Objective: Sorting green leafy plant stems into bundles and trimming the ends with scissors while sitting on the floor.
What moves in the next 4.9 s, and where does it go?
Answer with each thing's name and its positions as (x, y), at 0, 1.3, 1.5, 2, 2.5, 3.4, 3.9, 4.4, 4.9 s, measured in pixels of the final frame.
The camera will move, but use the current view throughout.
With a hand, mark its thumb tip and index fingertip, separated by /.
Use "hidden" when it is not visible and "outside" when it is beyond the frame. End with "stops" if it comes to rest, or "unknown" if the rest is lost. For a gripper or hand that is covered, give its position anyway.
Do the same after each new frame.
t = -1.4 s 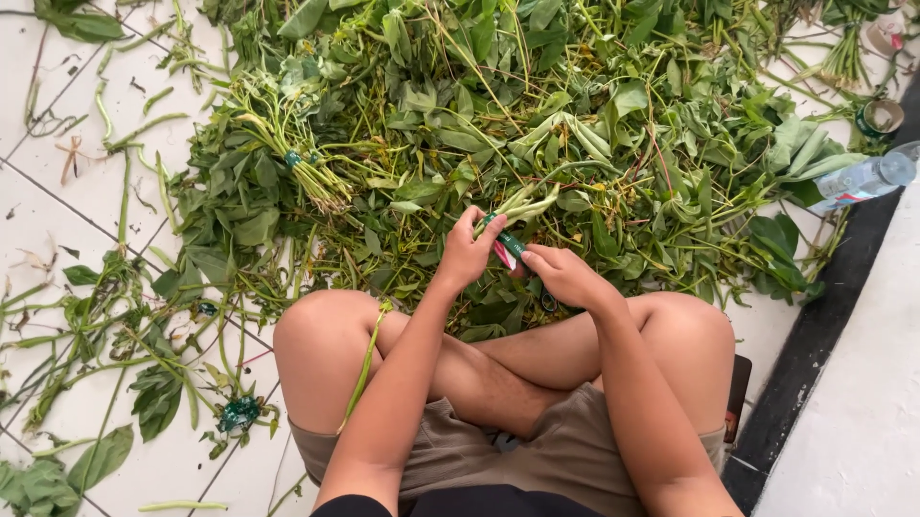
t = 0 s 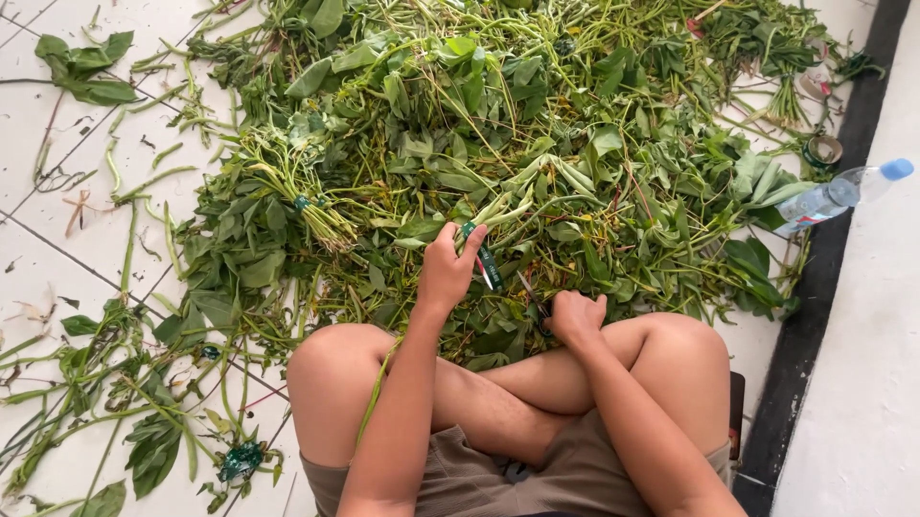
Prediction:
small taped bundle of green stems: (493, 215) (490, 226) (487, 224) (497, 230) (505, 235) (511, 236) (519, 249) (518, 247) (495, 220)
roll of green tape: (486, 269) (487, 260) (489, 251) (485, 258) (493, 261) (499, 264) (506, 274) (498, 278) (492, 282)
scissors with dark handles: (536, 302) (575, 255) (576, 256) (554, 260) (557, 259) (554, 257) (552, 257) (553, 261) (548, 271)
left hand: (482, 224)/(472, 248) (484, 237)/(467, 234) (479, 234)/(469, 233) (486, 236)/(478, 229) (492, 244)/(487, 233) (500, 246)/(494, 232) (510, 255)/(505, 240) (508, 254)/(501, 239) (475, 223)/(476, 238)
right hand: (551, 320)/(565, 323) (581, 283)/(591, 267) (582, 287)/(594, 269) (559, 290)/(569, 273) (565, 291)/(575, 272) (560, 298)/(573, 269) (552, 298)/(568, 268) (550, 297)/(570, 276) (556, 300)/(568, 289)

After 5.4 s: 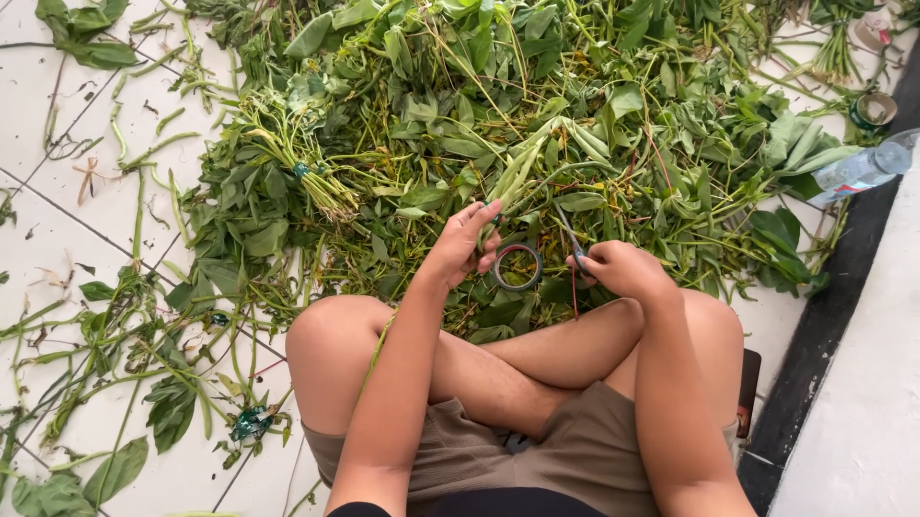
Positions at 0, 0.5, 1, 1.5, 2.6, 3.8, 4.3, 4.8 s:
small taped bundle of green stems: (506, 190) (517, 204) (535, 229) (362, 130) (346, 122) stops
scissors with dark handles: (574, 244) (559, 251) stops
long curved green stem: hidden hidden hidden hidden (533, 215) (548, 194) (490, 247) (449, 236)
left hand: (497, 201)/(497, 217) (511, 210)/(518, 227) (548, 296)/(514, 263) (560, 329)/(535, 318) (554, 309)/(524, 317) (468, 184)/(474, 145) (419, 179)/(457, 187) (410, 164)/(327, 188)
right hand: (582, 265)/(593, 284) (568, 262)/(580, 269) (513, 241)/(525, 250) (425, 228)/(427, 187) (562, 212)/(555, 195) (607, 168)/(608, 145) (519, 253)/(513, 250) (506, 260)/(507, 268)

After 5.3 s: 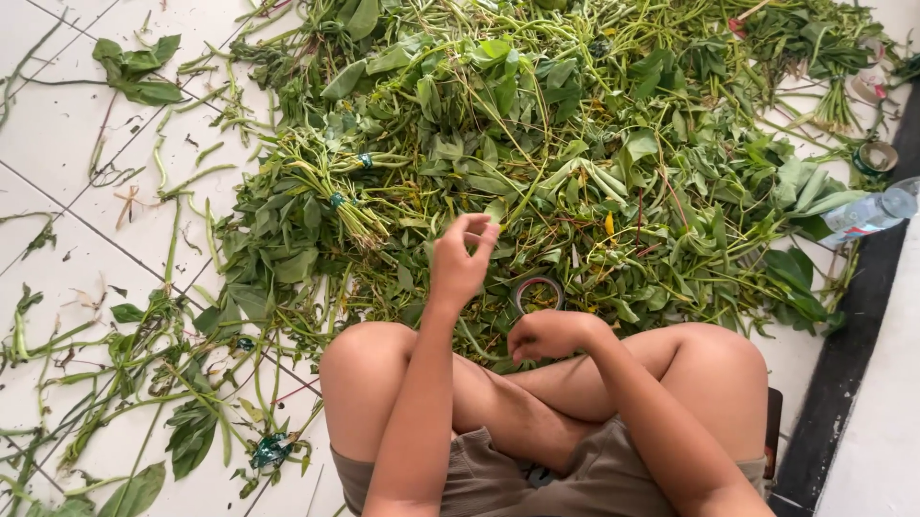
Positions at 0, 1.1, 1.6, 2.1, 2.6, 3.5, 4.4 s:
left hand: (498, 225)/(489, 223) (480, 221)/(482, 229) (468, 241)/(457, 261) (513, 285)/(499, 272) (526, 270)/(514, 257) (553, 249)/(533, 232) (528, 252)/(522, 239)
right hand: (517, 359)/(520, 362) (553, 277)/(550, 273) (535, 325)/(536, 319) (551, 295)/(557, 281) (551, 285)/(554, 278) (542, 291)/(543, 286) (559, 263)/(543, 264)

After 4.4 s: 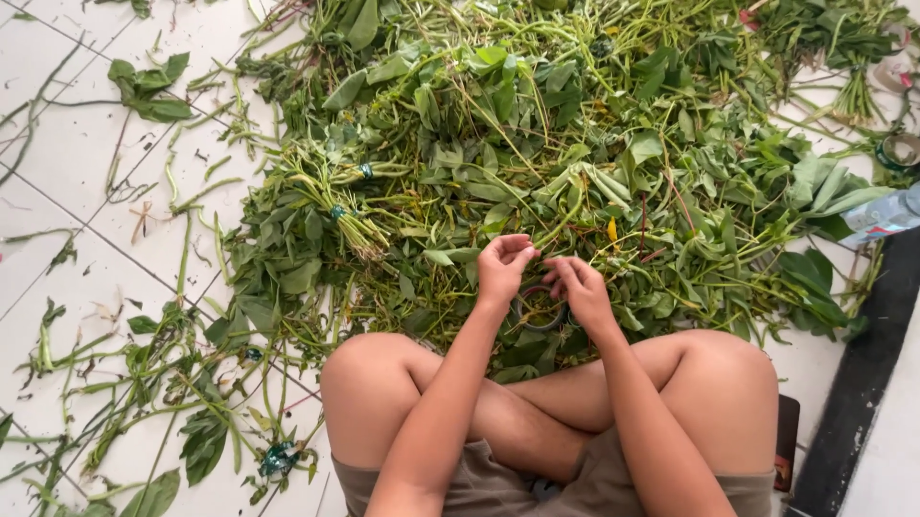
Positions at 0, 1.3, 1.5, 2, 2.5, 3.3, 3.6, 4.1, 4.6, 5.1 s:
short light green stems: (561, 224) (552, 231) (549, 233) (550, 242) (557, 236) (547, 239) stops
left hand: (532, 251)/(526, 238) (520, 295)/(510, 281) (513, 293)/(506, 278) (513, 275)/(511, 275) (494, 255)/(488, 257) (508, 258)/(498, 257) (512, 260)/(502, 258) (507, 259)/(497, 257) (463, 232)/(446, 220) (453, 244)/(445, 241)
right hand: (564, 262)/(548, 263) (554, 266)/(550, 262) (550, 269)/(549, 266) (552, 273)/(549, 270) (553, 267)/(555, 262) (546, 269)/(546, 266) stops

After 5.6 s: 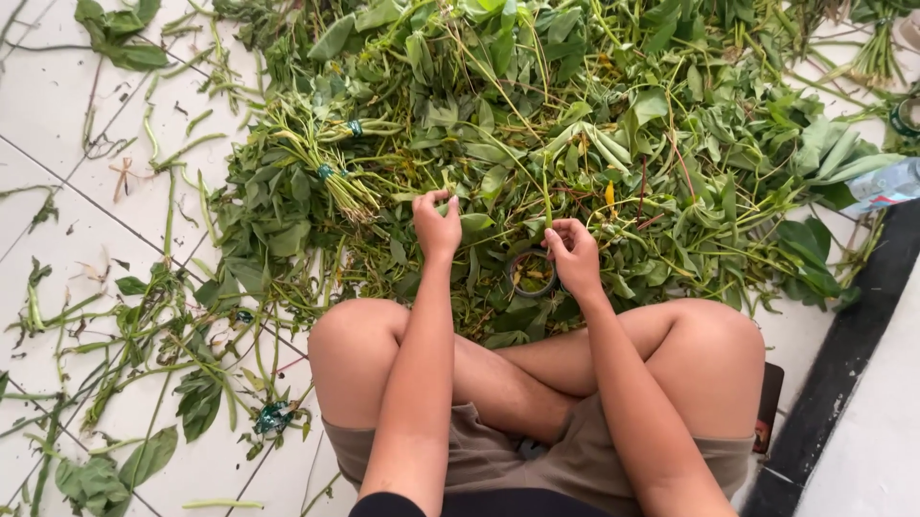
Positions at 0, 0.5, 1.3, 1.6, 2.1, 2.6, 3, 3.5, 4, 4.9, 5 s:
short light green stems: (546, 198) (548, 197) (547, 196) (548, 196) (548, 195) (556, 194) (565, 185) (546, 194) (532, 201) (521, 208) (519, 210)
leafy green sprig: (457, 211) (469, 196) (443, 175) (439, 185) (397, 148) hidden hidden hidden hidden hidden hidden
left hand: (455, 199)/(448, 196) (446, 190)/(448, 203) (426, 183)/(432, 165) (414, 174)/(415, 159) (419, 169)/(423, 162) (462, 182)/(447, 180) (449, 204)/(430, 203) (466, 192)/(465, 176) (526, 221)/(523, 203) (526, 216)/(511, 202) (522, 208)/(513, 202)
right hand: (548, 231)/(548, 227) (547, 231)/(547, 226) (548, 231)/(548, 227) (548, 230)/(549, 225) (548, 227)/(548, 224) (552, 228)/(552, 224) (562, 220)/(560, 213) (547, 228)/(546, 224) (533, 232)/(532, 230) (523, 242)/(519, 237) (524, 243)/(519, 238)

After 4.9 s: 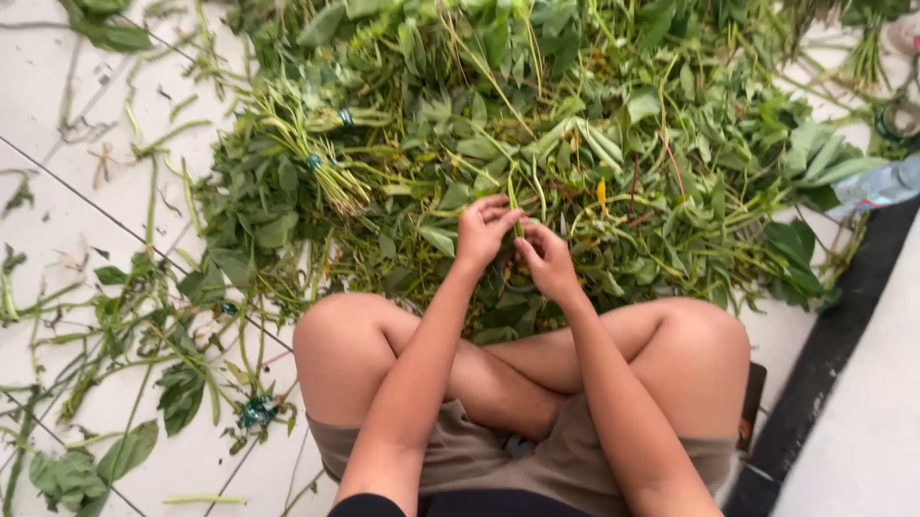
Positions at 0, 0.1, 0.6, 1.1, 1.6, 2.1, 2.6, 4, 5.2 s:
short light green stems: (515, 205) (514, 208) (505, 212) (500, 214) (505, 216) (502, 224) (485, 230) hidden hidden
left hand: (520, 214)/(505, 199) (516, 205)/(507, 199) (505, 205)/(510, 202) (502, 204)/(499, 199) (507, 208)/(506, 205) (491, 198)/(503, 200) (449, 185)/(462, 180) (460, 194)/(476, 200) (476, 193)/(490, 197)
right hand: (517, 239)/(513, 234) (518, 240)/(513, 235) (516, 241)/(508, 241) (518, 239)/(510, 241) (528, 236)/(520, 246) (524, 243)/(518, 255) (520, 256)/(521, 271) (521, 237)/(518, 235) (526, 230)/(525, 218)

